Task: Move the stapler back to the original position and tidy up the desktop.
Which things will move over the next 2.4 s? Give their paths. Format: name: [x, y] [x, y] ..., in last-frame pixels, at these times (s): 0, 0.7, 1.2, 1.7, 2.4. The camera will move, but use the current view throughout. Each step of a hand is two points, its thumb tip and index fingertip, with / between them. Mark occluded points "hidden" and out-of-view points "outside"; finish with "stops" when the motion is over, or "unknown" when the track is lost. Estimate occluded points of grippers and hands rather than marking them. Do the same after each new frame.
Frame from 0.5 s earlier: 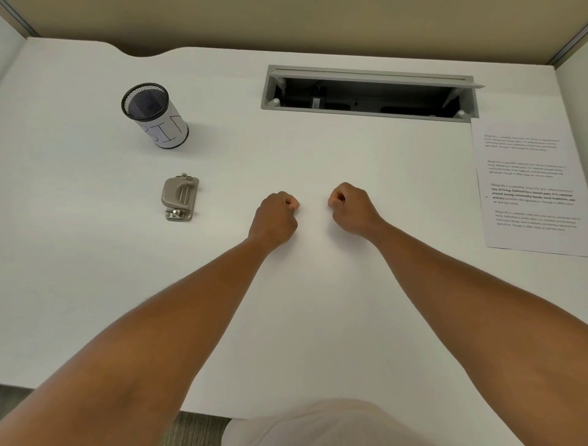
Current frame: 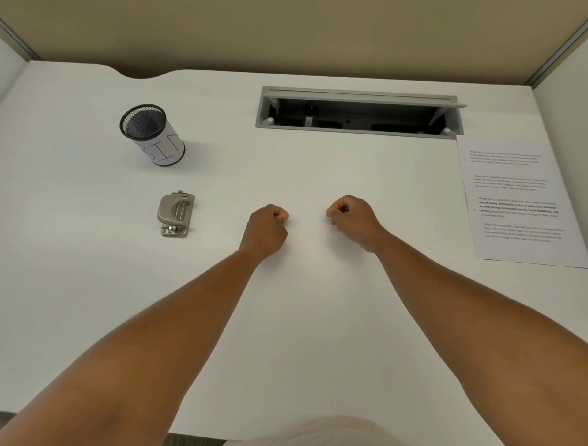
tiny white paper scraps: [328, 214] [238, 154] [165, 104] [145, 119] hidden
left hand: [273, 220]/[285, 222] [197, 155]/[211, 154] [127, 109]/[136, 116] [129, 112]/[133, 123] [120, 112]/[135, 112]
right hand: [333, 212]/[330, 213] [255, 153]/[248, 154] [170, 100]/[168, 105] [148, 103]/[151, 114] [152, 113]/[142, 112]

